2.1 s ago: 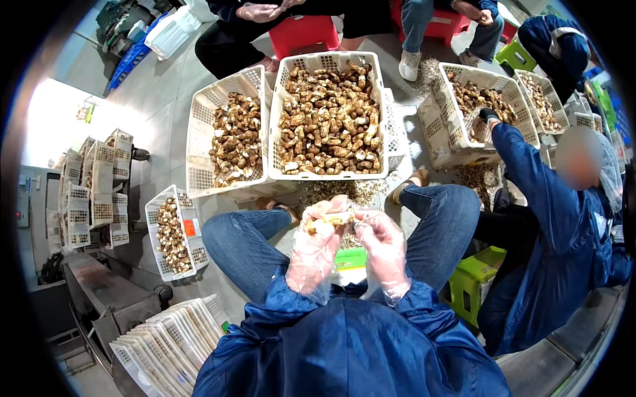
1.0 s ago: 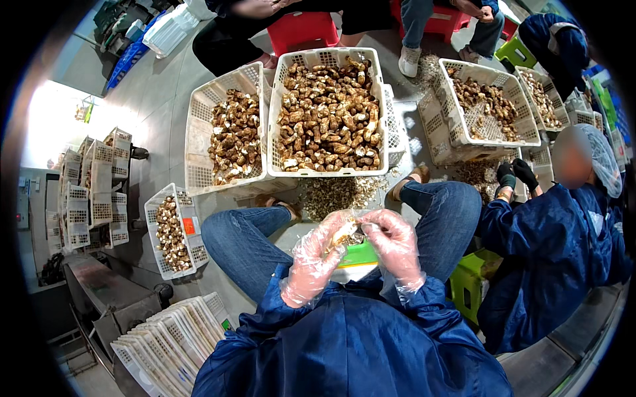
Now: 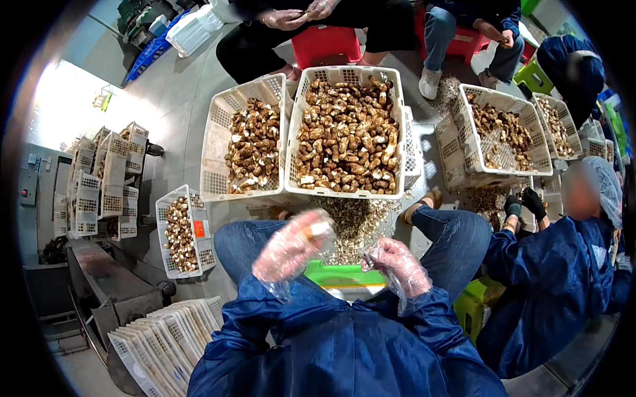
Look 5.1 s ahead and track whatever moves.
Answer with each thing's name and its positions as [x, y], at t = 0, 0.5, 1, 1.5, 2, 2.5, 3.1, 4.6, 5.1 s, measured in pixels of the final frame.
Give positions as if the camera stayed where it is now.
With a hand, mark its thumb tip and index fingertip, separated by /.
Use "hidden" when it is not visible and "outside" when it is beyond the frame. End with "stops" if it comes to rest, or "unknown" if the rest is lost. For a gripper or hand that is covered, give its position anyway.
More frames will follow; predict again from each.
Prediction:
small metal knife: [366, 260] [369, 247] [373, 242] [367, 234] [361, 255] [357, 260] [367, 259] [362, 261] [356, 264]
brown and white mushroom: hidden hidden hidden [360, 239] [352, 255] [351, 259] [352, 262] [348, 263] [346, 265]
left hand: [309, 244]/[321, 214] [330, 168]/[333, 162] [351, 166]/[351, 163] [350, 233]/[364, 237] [341, 253]/[358, 250] [343, 265]/[350, 251] [346, 272]/[351, 256] [345, 270]/[347, 254] [346, 269]/[353, 265]
right hand: [374, 250]/[373, 255] [372, 243]/[373, 250] [375, 240]/[376, 246] [373, 236]/[371, 230] [365, 254]/[361, 249] [363, 259]/[359, 254] [371, 256]/[365, 253] [366, 259]/[369, 264] [365, 260]/[363, 262]

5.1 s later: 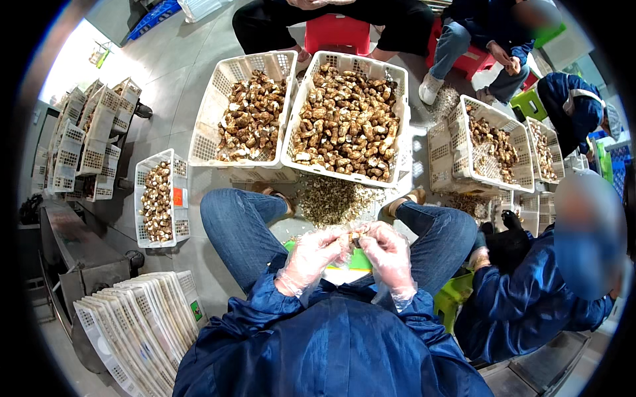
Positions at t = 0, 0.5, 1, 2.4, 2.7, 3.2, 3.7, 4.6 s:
small metal knife: [356, 240] [357, 219] [354, 232] [358, 232] [361, 234] [355, 238] [363, 237] [367, 236]
left hand: [345, 244]/[351, 241] [255, 156]/[269, 154] [355, 165]/[351, 152] [340, 247]/[345, 226] [340, 248]/[345, 230] [339, 248]/[350, 227] [335, 248]/[355, 228] [344, 248]/[344, 226]
right hand: [365, 237]/[363, 239] [364, 225]/[361, 225] [356, 231]/[360, 237] [366, 235]/[369, 243] [364, 238]/[365, 241] [361, 238]/[361, 240] [374, 232]/[372, 236] [374, 233]/[377, 246]

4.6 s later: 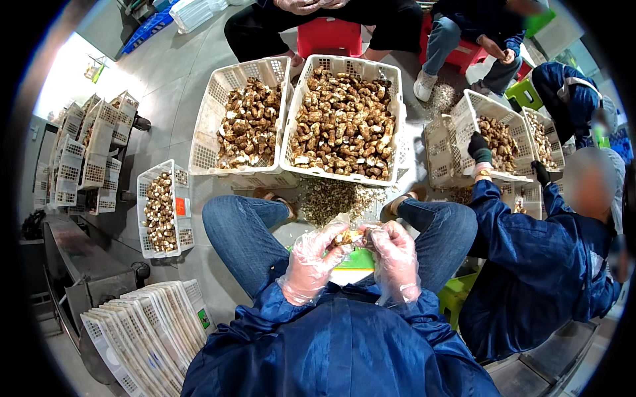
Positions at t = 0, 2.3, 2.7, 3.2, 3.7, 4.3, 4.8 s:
small metal knife: [368, 234] [358, 225] [358, 224] [361, 225] [372, 209] [373, 220] [376, 213]
brown and white mushroom: hidden hidden hidden hidden [329, 155] [358, 219] [349, 223]
left hand: [345, 247]/[344, 225] [327, 151]/[326, 150] [328, 141]/[323, 153] [332, 136]/[331, 142] [328, 154]/[336, 151] [352, 225]/[355, 210] [342, 227]/[342, 212]
right hand: [374, 231]/[378, 243] [361, 228]/[362, 229] [362, 227]/[361, 228] [361, 226]/[368, 232] [375, 208]/[374, 212] [378, 219]/[374, 214] [378, 225]/[375, 216]

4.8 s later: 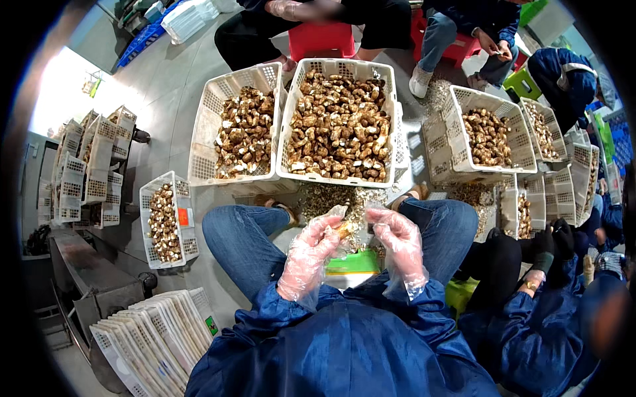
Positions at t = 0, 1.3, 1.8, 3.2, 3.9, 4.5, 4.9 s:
small metal knife: [371, 217] [359, 238] [356, 241] [361, 240] [366, 234] [363, 232] [370, 204]
brown and white mushroom: [344, 229] [344, 239] [346, 237] [347, 243] [277, 178] hidden hidden
left hand: [336, 234]/[337, 218] [344, 248]/[345, 226] [342, 249]/[344, 225] [334, 255]/[345, 228] [275, 175]/[287, 171] [321, 140]/[319, 130] [352, 204]/[354, 197]
right hand: [374, 229]/[370, 221] [364, 239]/[361, 238] [358, 245]/[358, 240] [366, 239]/[360, 237] [375, 227]/[379, 233] [369, 227]/[369, 233] [376, 208]/[373, 206]

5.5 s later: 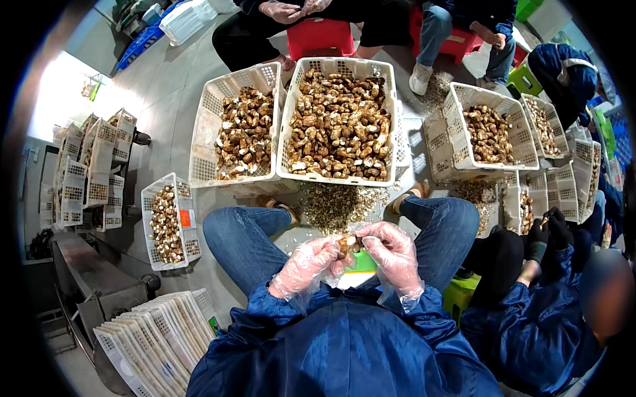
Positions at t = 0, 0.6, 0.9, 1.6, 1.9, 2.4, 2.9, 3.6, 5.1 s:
small metal knife: [360, 241] [356, 250] [351, 254] [368, 245] [351, 253] [353, 253] [354, 252] [370, 230] [364, 210]
brown and white mushroom: [345, 245] [342, 252] [339, 254] [335, 256] [340, 250] [340, 255] [337, 258] hidden hidden
left hand: [337, 246]/[348, 242] [329, 247]/[345, 241] [325, 243]/[348, 248] [321, 247]/[344, 259] [337, 259]/[337, 246] [343, 266]/[338, 249] [338, 267]/[337, 252] [242, 143]/[261, 144] [334, 202]/[349, 197]
right hand: [363, 243]/[360, 239] [360, 249]/[357, 248] [358, 255]/[357, 254] [371, 243]/[366, 235] [358, 255]/[358, 253] [360, 252]/[356, 248] [361, 251]/[353, 244] [373, 226]/[376, 231] [366, 218]/[367, 215]

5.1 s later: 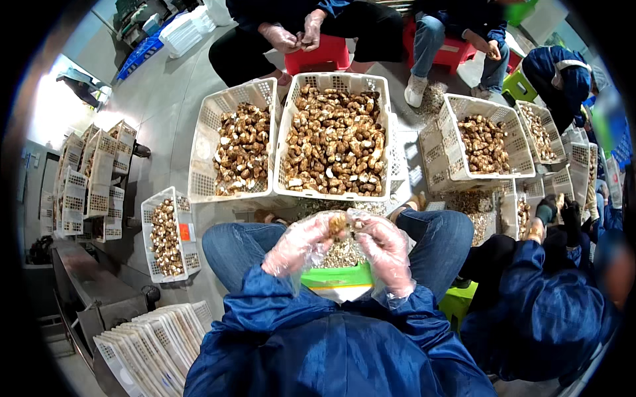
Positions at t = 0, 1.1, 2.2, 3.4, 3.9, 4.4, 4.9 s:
small metal knife: [354, 228] [341, 254] [351, 257] [337, 255] [338, 258] [350, 254] [336, 267]
brown and white mushroom: [337, 222] [330, 248] [336, 257] [322, 255] [324, 261] stops
left hand: [324, 221]/[340, 215] [332, 267]/[330, 239] [324, 266]/[334, 247] [309, 256]/[304, 267] [310, 262]/[317, 269] [314, 264]/[337, 251] [325, 278]/[325, 251]
right hand: [356, 236]/[357, 233] [348, 255]/[345, 248] [355, 258]/[349, 252] [344, 260]/[344, 257] [342, 261]/[342, 258] [356, 250]/[351, 251] [343, 271]/[342, 269]

